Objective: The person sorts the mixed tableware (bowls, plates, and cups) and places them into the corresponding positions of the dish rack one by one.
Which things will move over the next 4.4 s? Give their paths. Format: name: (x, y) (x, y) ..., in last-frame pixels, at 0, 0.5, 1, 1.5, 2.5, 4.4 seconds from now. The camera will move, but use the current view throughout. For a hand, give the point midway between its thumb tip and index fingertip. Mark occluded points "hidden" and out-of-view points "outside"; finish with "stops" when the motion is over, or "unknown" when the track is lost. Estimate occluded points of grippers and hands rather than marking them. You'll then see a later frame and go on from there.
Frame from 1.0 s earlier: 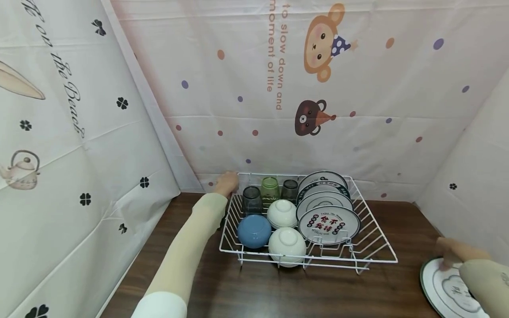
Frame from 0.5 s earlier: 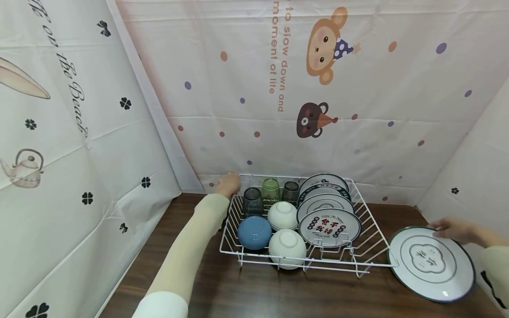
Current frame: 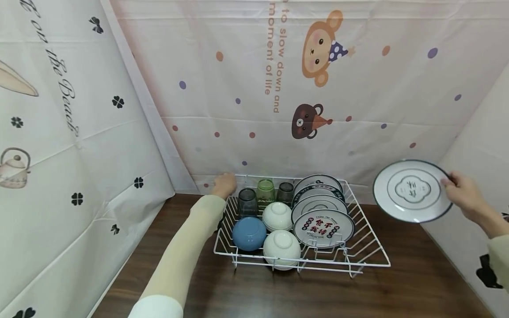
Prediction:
white plate with dark green rim and black characters: hidden (374, 170) (345, 179) (333, 188) (320, 189) (332, 232)
left hand: (232, 185) (231, 185) (231, 186) (235, 189) (302, 176) (323, 220)

